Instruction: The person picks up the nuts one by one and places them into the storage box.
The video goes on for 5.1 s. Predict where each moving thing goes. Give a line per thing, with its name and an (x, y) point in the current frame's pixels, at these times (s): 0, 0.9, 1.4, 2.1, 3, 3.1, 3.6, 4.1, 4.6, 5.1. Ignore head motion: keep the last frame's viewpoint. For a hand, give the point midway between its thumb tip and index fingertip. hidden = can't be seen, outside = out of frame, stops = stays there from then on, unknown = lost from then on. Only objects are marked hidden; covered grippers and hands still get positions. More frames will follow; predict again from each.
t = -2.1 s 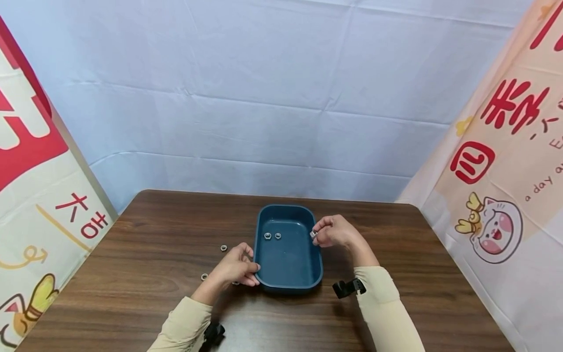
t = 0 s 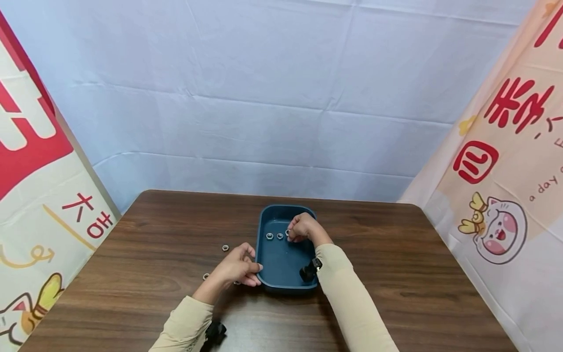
right hand: (295, 235) (293, 234) (290, 234) (304, 243) (330, 253) (330, 255) (329, 263) stops

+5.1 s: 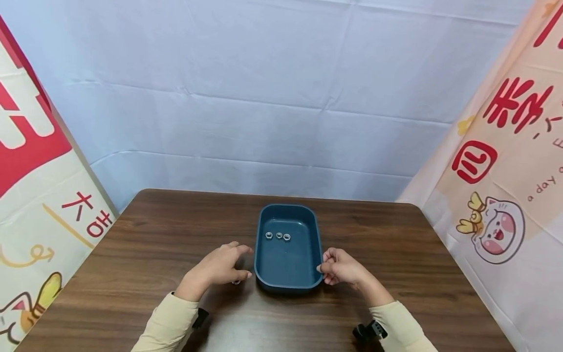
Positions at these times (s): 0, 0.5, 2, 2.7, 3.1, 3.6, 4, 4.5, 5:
silver hex nut: (223, 247) (223, 247) (223, 247) (223, 247) (223, 247) (223, 247) (222, 242) (220, 233) (229, 231)
left hand: (258, 263) (245, 260) (227, 247) (229, 250) (230, 251) (230, 250) (229, 245) (227, 236) (236, 234)

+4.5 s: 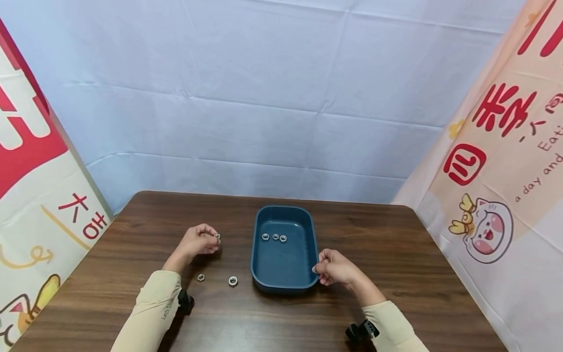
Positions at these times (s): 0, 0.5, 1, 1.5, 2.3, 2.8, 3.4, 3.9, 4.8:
silver hex nut: (217, 236) (227, 234) (238, 230) (246, 224) (261, 217) (273, 218) (286, 220) (296, 221) (301, 238)
left hand: (225, 239) (234, 236) (245, 232) (252, 226) (268, 219) (279, 221) (292, 222) (303, 221) (308, 240)

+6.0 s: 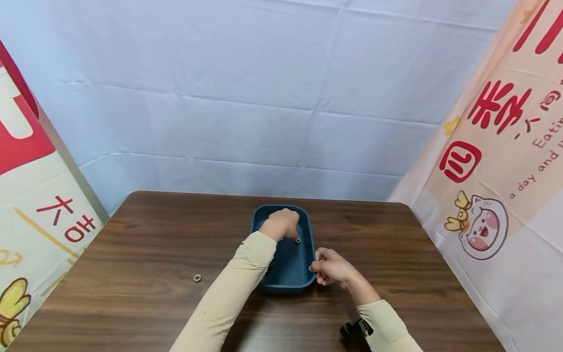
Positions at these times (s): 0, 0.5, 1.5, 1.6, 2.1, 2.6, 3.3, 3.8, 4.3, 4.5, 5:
left hand: (305, 232) (303, 236) (283, 242) (279, 243) (263, 248) (253, 256) (242, 268) (230, 276) (235, 282) stops

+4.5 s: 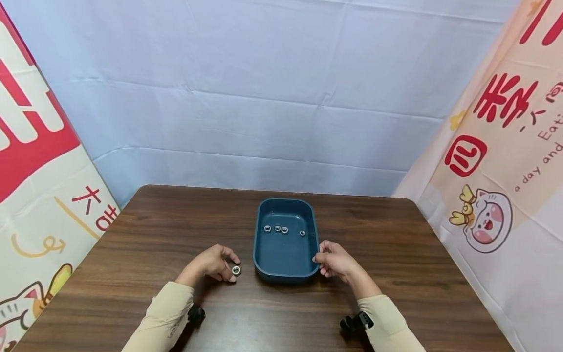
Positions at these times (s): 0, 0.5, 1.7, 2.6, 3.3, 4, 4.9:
large silver hex nut: (236, 270) (236, 269) (239, 259) (248, 243) (255, 229) (267, 220) (284, 215)
left hand: (243, 273) (243, 274) (245, 264) (254, 246) (261, 233) (274, 224) (291, 218)

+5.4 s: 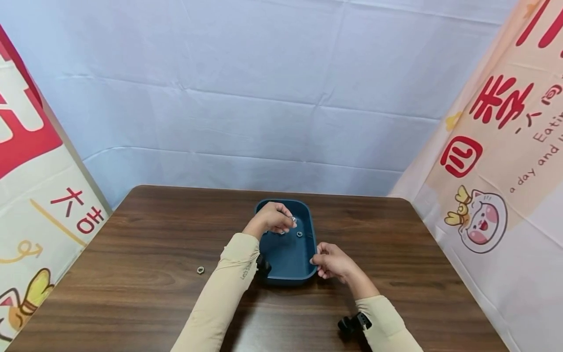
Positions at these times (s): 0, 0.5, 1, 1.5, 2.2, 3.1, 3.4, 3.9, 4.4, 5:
large silver hex nut: (293, 219) (302, 223) (302, 239) (301, 243) stops
left hand: (300, 221) (307, 224) (308, 239) (307, 245) (308, 237) (306, 233) (303, 233) (295, 236) (279, 241) (257, 248)

